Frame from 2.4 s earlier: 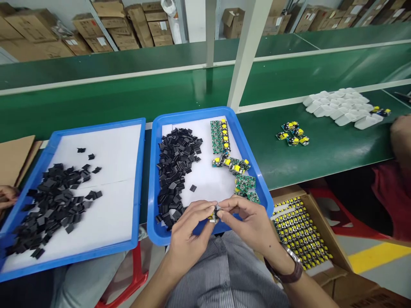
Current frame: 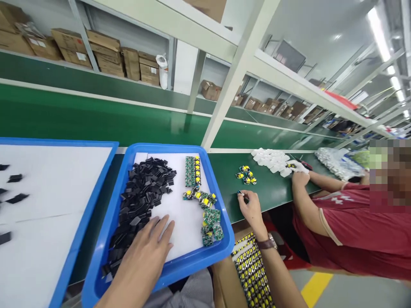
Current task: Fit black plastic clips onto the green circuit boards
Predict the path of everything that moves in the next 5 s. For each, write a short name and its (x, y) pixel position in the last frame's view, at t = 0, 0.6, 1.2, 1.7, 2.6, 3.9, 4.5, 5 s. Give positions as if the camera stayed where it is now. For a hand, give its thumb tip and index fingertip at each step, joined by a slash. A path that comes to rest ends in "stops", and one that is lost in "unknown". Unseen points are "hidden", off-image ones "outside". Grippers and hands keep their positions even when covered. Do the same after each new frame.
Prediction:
green circuit board with yellow transformer: hidden hidden hidden (211, 246) (186, 254) (180, 252) (182, 254) (182, 256)
black plastic clip: hidden hidden (175, 227) (223, 223) (190, 251) (186, 250) (185, 253) (183, 256)
left hand: (168, 238)/(175, 225) (166, 250)/(182, 233) (150, 253)/(159, 235) (204, 250)/(207, 250) (182, 266)/(186, 246) (181, 269)/(180, 245) (182, 270)/(183, 248) (180, 270)/(185, 250)
right hand: (241, 192)/(240, 192) (212, 192)/(209, 183) (182, 224)/(178, 230) (227, 226)/(224, 225) (195, 255)/(191, 255) (194, 253)/(188, 254) (190, 257)/(188, 257) (189, 258)/(186, 259)

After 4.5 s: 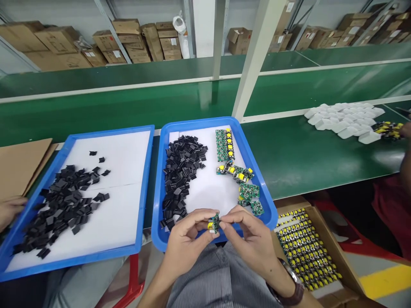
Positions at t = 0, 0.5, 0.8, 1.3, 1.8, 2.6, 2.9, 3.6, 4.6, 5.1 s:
green circuit board with yellow transformer: (214, 223) (213, 225) (214, 224) (213, 223) (210, 222) (294, 152) stops
black plastic clip: (219, 221) (218, 222) (218, 220) (217, 220) (208, 222) hidden hidden hidden hidden hidden
green circuit board with yellow transformer: hidden hidden hidden hidden hidden hidden hidden (208, 218) (218, 211) (218, 220)
black plastic clip: hidden hidden hidden hidden hidden hidden hidden (196, 193) (241, 209) (228, 216)
left hand: (217, 233)/(217, 216) (216, 232)/(219, 217) (216, 229)/(218, 214) (214, 227)/(215, 212) (211, 227)/(212, 213) (235, 206)/(245, 191) (219, 219)/(233, 202) (193, 210)/(190, 192) (217, 217)/(222, 199) (220, 230)/(222, 205)
right hand: (224, 224)/(221, 225) (223, 224)/(220, 225) (222, 224)/(218, 219) (222, 229)/(217, 223) (213, 235)/(209, 227) (293, 144)/(294, 151) (227, 174)/(221, 166) (201, 197)/(197, 199) (248, 211)/(244, 208) (234, 219)/(226, 217)

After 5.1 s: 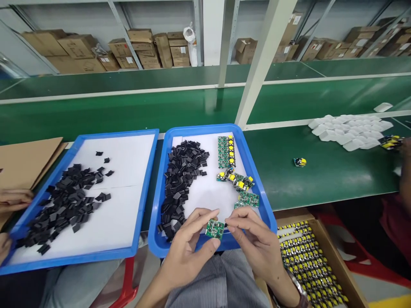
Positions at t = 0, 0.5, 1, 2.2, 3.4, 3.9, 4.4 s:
green circuit board with yellow transformer: (215, 228) (211, 225) (211, 228) (216, 235) (211, 231) (212, 236) (247, 213)
black plastic clip: (226, 225) (217, 222) (216, 225) (220, 232) (217, 227) (215, 230) hidden
left hand: (217, 239)/(220, 213) (205, 228)/(211, 212) (214, 239)/(217, 217) (218, 244)/(218, 225) (214, 236)/(216, 220) (215, 239)/(217, 226) (236, 229)/(237, 207)
right hand: (232, 228)/(224, 226) (229, 230)/(216, 223) (224, 231)/(216, 230) (227, 236)/(221, 238) (222, 236)/(213, 228) (221, 246)/(215, 232) (252, 210)/(250, 205)

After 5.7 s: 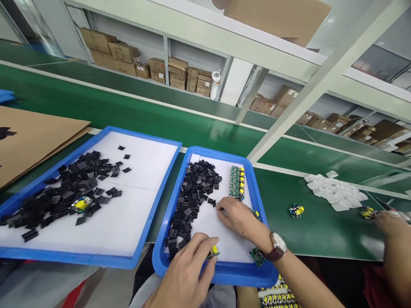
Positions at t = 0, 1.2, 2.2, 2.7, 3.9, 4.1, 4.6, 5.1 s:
green circuit board with yellow transformer: (213, 252) (229, 250) (231, 270) (231, 257) (234, 248) (237, 250) (234, 255) (229, 252)
black plastic clip: (219, 208) (244, 261) hidden hidden (232, 248) (236, 250) (234, 252) (230, 247)
left hand: (210, 256)/(222, 242) (233, 263)/(234, 235) (234, 276)/(231, 249) (239, 279)/(231, 246) (230, 262)/(233, 241) (231, 264)/(235, 242) (226, 262)/(238, 245) (227, 259)/(233, 242)
right hand: (221, 209)/(217, 211) (247, 264)/(248, 263) unknown

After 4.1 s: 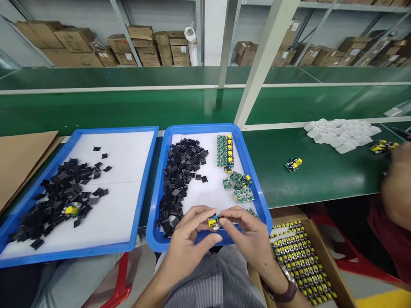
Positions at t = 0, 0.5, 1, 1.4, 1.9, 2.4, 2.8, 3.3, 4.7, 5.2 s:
green circuit board with yellow transformer: (214, 222) (212, 226) (206, 224) (206, 225) (211, 222) (279, 172) (282, 167) stops
black plastic clip: (219, 219) (218, 221) (212, 219) (211, 220) (212, 218) hidden hidden hidden hidden hidden
green circuit board with yellow transformer: (251, 213) (251, 213) (251, 213) (251, 213) (251, 213) (251, 213) (228, 211) (193, 209) (210, 217) (209, 217)
black plastic clip: (204, 179) (204, 179) (204, 179) (204, 179) (204, 179) (204, 179) (204, 179) (202, 177) (227, 210) (218, 219)
left hand: (216, 232)/(217, 212) (211, 231)/(218, 215) (211, 229)/(212, 214) (208, 228)/(211, 215) (212, 228)/(213, 214) (240, 219)/(251, 212) (228, 221)/(241, 214) (191, 216)/(191, 197) (205, 217)/(210, 201) (211, 227)/(211, 204)
right hand: (222, 221)/(219, 218) (221, 222)/(220, 227) (218, 228)/(213, 226) (215, 230)/(209, 228) (215, 236)/(217, 225) (285, 168)/(287, 167) (248, 169)/(244, 164) (205, 178)/(202, 182) (230, 215)/(228, 205) (223, 222)/(220, 220)

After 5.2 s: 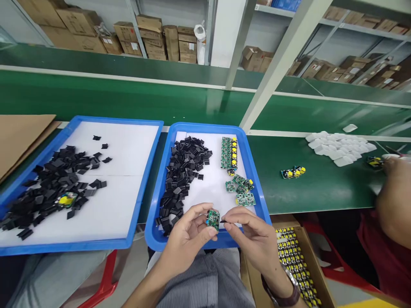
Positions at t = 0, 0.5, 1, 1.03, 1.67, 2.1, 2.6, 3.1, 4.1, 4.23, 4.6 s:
green circuit board with yellow transformer: (213, 219) (215, 222) (218, 226) (219, 227) (218, 222) (215, 228) (228, 220) (283, 178) (295, 174) stops
black plastic clip: (200, 176) (200, 176) (200, 176) (200, 176) (200, 176) (200, 176) (200, 176) (200, 176) (200, 181) (202, 201) (209, 210)
left hand: (214, 229)/(215, 206) (218, 234)/(218, 215) (219, 236)/(222, 217) (220, 236)/(222, 217) (214, 228)/(216, 210) (214, 229)/(219, 215) (222, 230)/(224, 210) (232, 218)/(242, 206) (204, 220)/(212, 208) (199, 210)/(202, 199) (207, 213)/(212, 218)
right hand: (227, 225)/(225, 223) (225, 229)/(220, 226) (225, 229)/(220, 229) (225, 230)/(220, 230) (225, 228)/(221, 219) (223, 234)/(219, 224) (236, 222)/(236, 216) (275, 174)/(285, 164) (203, 181)/(201, 186) (207, 196)/(203, 200) (212, 219)/(209, 212)

